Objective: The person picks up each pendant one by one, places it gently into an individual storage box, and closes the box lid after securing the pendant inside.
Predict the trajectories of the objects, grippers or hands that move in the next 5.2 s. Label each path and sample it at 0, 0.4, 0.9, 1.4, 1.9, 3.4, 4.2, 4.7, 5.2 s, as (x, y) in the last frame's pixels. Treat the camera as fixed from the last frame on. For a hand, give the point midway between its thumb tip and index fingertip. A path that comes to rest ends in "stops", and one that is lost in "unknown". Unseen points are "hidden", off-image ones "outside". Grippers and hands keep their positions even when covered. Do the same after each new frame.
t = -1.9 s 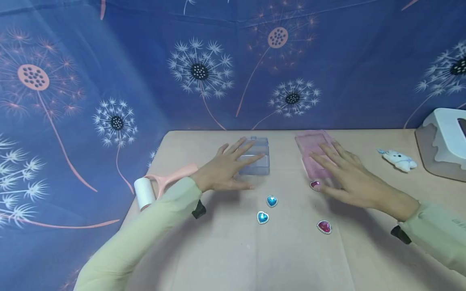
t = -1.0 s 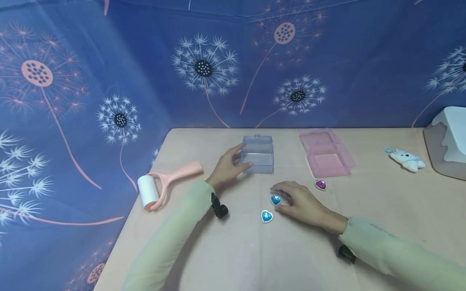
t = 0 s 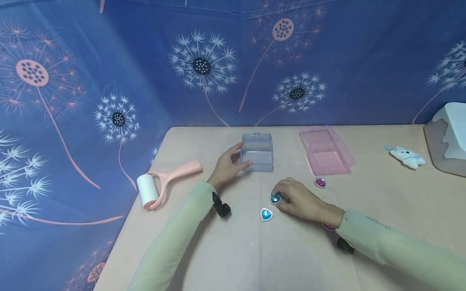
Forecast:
blue heart pendant: (275, 197) (273, 194) (265, 170) (255, 152) (250, 152) (248, 160) stops
right hand: (279, 203) (277, 198) (271, 173) (260, 155) (254, 154) (253, 160) (264, 164) (268, 205) (268, 220)

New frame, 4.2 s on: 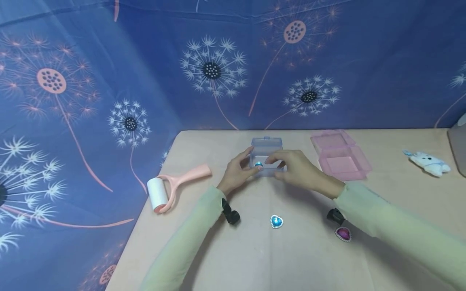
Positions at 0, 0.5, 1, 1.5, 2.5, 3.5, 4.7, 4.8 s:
blue heart pendant: (276, 221) (276, 221) (277, 221) (277, 222) (273, 202) (274, 154) (270, 160) (270, 161)
right hand: (275, 169) (279, 211) (279, 226) (279, 228) (275, 207) (277, 155) (274, 164) (274, 164)

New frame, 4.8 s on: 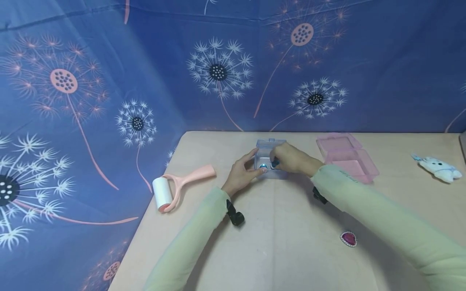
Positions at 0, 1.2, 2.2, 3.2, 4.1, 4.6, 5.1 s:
left hand: (267, 159) (266, 159) (267, 159) (287, 149) (349, 158) stops
right hand: (279, 166) (279, 168) (290, 163) (357, 196) (350, 196) (347, 196) (350, 201)

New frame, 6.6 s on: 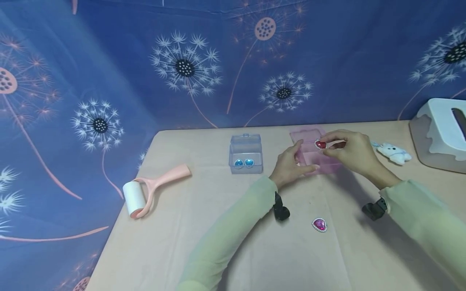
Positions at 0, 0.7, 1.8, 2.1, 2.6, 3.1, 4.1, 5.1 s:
magenta heart pendant: (320, 145) (311, 152) (308, 160) stops
magenta heart pendant: (320, 225) (320, 225) (320, 225) (320, 225) (320, 225) (320, 225) (319, 220) (331, 150)
right hand: (327, 147) (318, 155) (315, 159) (320, 156) (341, 167) (325, 219) (324, 224) (335, 153)

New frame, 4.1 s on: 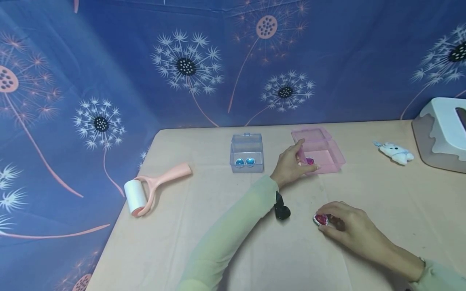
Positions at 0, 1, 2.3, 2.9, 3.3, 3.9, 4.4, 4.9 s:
magenta heart pendant: (320, 220) (332, 149) (322, 157) (321, 160) stops
right hand: (325, 224) (337, 152) (328, 162) (326, 162) (329, 135) (340, 123) (344, 115) (345, 132)

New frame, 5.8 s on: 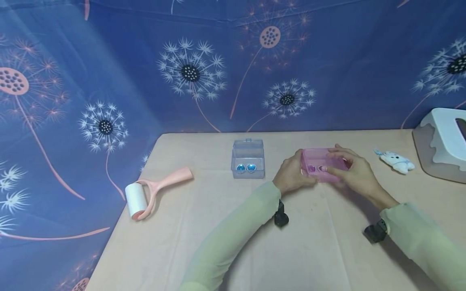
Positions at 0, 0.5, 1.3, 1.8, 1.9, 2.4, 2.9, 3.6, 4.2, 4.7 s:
left hand: (319, 167) (317, 167) (263, 157) (245, 159) stops
right hand: (332, 162) (331, 162) (285, 141) (267, 145) (267, 145) (267, 140) (268, 128) (258, 142) (256, 160) (256, 165)

